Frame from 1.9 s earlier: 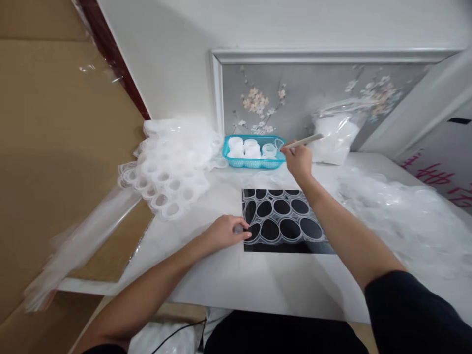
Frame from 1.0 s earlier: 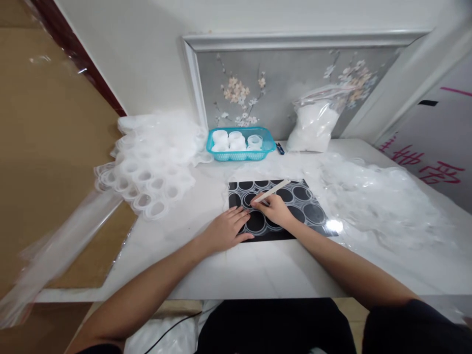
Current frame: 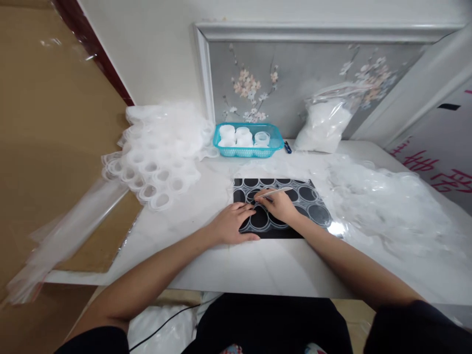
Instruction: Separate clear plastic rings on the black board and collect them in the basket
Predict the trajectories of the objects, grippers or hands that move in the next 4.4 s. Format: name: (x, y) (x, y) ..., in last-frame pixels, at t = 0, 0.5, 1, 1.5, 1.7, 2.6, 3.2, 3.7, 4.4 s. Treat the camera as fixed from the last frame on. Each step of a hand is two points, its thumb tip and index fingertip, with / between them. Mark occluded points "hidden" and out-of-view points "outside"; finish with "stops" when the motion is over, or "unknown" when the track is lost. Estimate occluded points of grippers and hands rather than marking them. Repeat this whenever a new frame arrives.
white stick-shaped picking tool: (274, 192) (264, 200) (295, 182) (294, 187) (295, 187) (293, 190) (317, 152) (311, 185) (309, 190)
left hand: (259, 241)/(256, 212) (257, 241)/(256, 213) (260, 229)/(259, 208) (280, 225)/(274, 207) (280, 225)/(274, 207) (280, 224)/(274, 208) (279, 225)/(271, 210) (292, 221)/(287, 203) (297, 221)/(292, 207)
right hand: (257, 198)/(254, 201) (260, 194)/(252, 192) (280, 188)/(276, 190) (275, 194)/(272, 197) (275, 194)/(272, 197) (275, 194)/(270, 196) (306, 158)/(299, 159) (293, 192)/(289, 194) (292, 194)/(288, 195)

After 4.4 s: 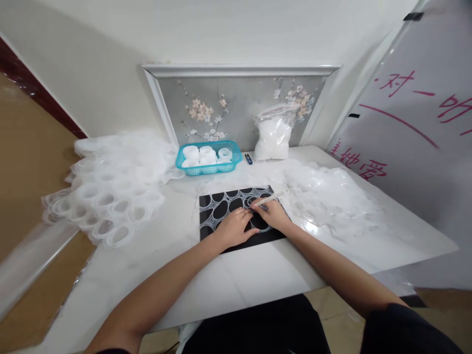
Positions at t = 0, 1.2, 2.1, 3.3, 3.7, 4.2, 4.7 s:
white stick-shaped picking tool: (267, 200) (284, 168) (271, 173) (309, 165) (292, 179) (321, 218) (316, 220)
clear plastic sheet of pre-cut rings: (240, 207) (241, 207) (237, 219) (240, 212) (240, 208) stops
bunch of clear plastic rings: hidden hidden (248, 199) hidden (269, 200) (257, 237) (261, 244)
left hand: (260, 231)/(255, 218) (257, 232)/(254, 216) (231, 203)/(226, 209) (244, 215)/(238, 211) (267, 210)/(266, 184) (227, 234)/(241, 235) (230, 242)/(244, 247)
right hand: (254, 206)/(251, 208) (276, 166)/(275, 173) (267, 187)/(260, 187) (280, 170)/(281, 174) (290, 205)/(285, 207) (368, 350)/(335, 315) outside/(338, 325)

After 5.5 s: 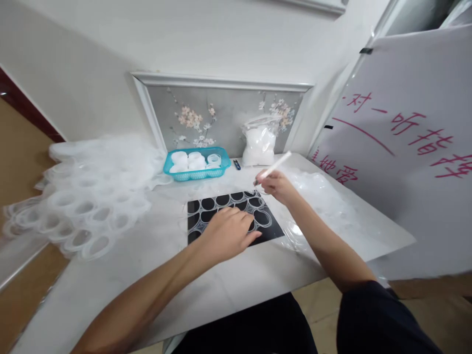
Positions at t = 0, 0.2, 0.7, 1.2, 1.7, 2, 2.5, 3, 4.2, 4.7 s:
white stick-shaped picking tool: (273, 167) (273, 194) (269, 193) (269, 194) (266, 198) (273, 190) (256, 165) (237, 182) (238, 177) (201, 222)
clear plastic sheet of pre-cut rings: (229, 213) (229, 213) (229, 213) (229, 213) (229, 213) (228, 213) (223, 222) stops
bunch of clear plastic rings: (259, 190) hidden hidden hidden hidden hidden (236, 192) (210, 212) (188, 176) (198, 192)
left hand: (259, 232)/(253, 222) (262, 230)/(256, 210) (261, 233)/(254, 214) (260, 234)/(254, 214) (260, 233)/(254, 214) (259, 235)/(254, 215) (220, 183)/(221, 165) (183, 212)/(190, 210) (178, 164)/(176, 179) (197, 179)/(196, 197)
right hand: (261, 178)/(261, 184) (260, 193)/(260, 196) (255, 203)/(255, 205) (255, 204)/(254, 205) (261, 202)/(259, 202) (271, 188)/(267, 188) (239, 175)/(238, 176) (229, 183)/(226, 187) (229, 202)/(225, 204) (208, 196)/(207, 208)

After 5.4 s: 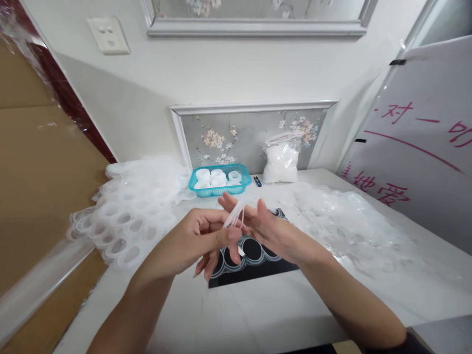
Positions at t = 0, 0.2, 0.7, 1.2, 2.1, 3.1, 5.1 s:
white stick-shaped picking tool: (235, 244) (235, 245) (223, 231) (235, 246) (231, 243) (230, 242) (213, 224)
bunch of clear plastic rings: (235, 216) (246, 219) (252, 230) (245, 241) (253, 252) (249, 190) (233, 180)
left hand: (243, 231)/(241, 245) (248, 242)/(241, 264) (249, 266)/(253, 275) (232, 256)/(239, 244) (249, 317)/(250, 328) (245, 219)/(239, 197) (199, 207)/(198, 196)
right hand: (258, 198)/(218, 209) (324, 178)/(230, 190) (383, 171)/(239, 204) (305, 268)/(242, 279) (377, 193)/(242, 213) (249, 178)/(245, 176) (228, 181)/(230, 179)

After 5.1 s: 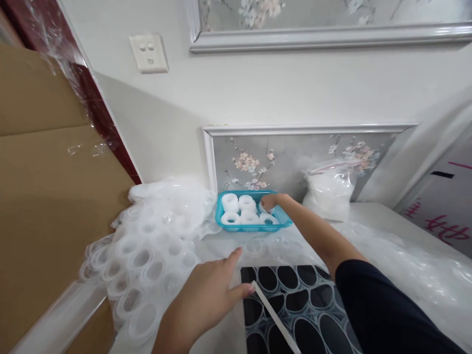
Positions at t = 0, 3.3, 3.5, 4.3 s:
white stick-shaped picking tool: (276, 318) hidden outside (366, 349)
clear plastic sheet of pre-cut rings: (294, 305) (294, 305) (294, 305) (305, 315)
bunch of clear plastic rings: (266, 207) hidden (279, 214) (279, 214)

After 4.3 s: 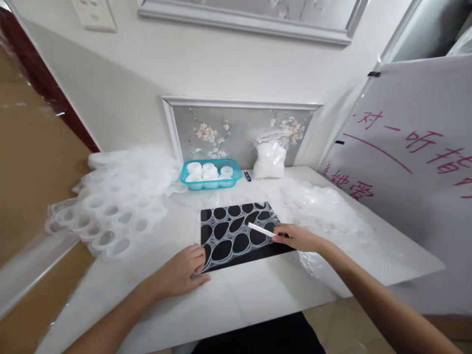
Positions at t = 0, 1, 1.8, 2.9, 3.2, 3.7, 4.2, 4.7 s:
white stick-shaped picking tool: (263, 231) (220, 219) (222, 219) (245, 219) (246, 218) (247, 221) (248, 252) (251, 220)
left hand: (209, 275)/(196, 277) (211, 262)/(211, 248) (211, 266)/(210, 248) (225, 274)/(224, 247) (224, 271)/(223, 247) (230, 268)/(227, 243) (232, 261)/(226, 241) (229, 261)/(225, 244)
right hand: (272, 237)/(283, 243) (211, 223)/(214, 225) (208, 229)/(211, 231) (228, 227)/(231, 234) (229, 225)/(232, 233) (231, 228)/(231, 231) (231, 243)/(232, 244) (238, 222)/(239, 224)

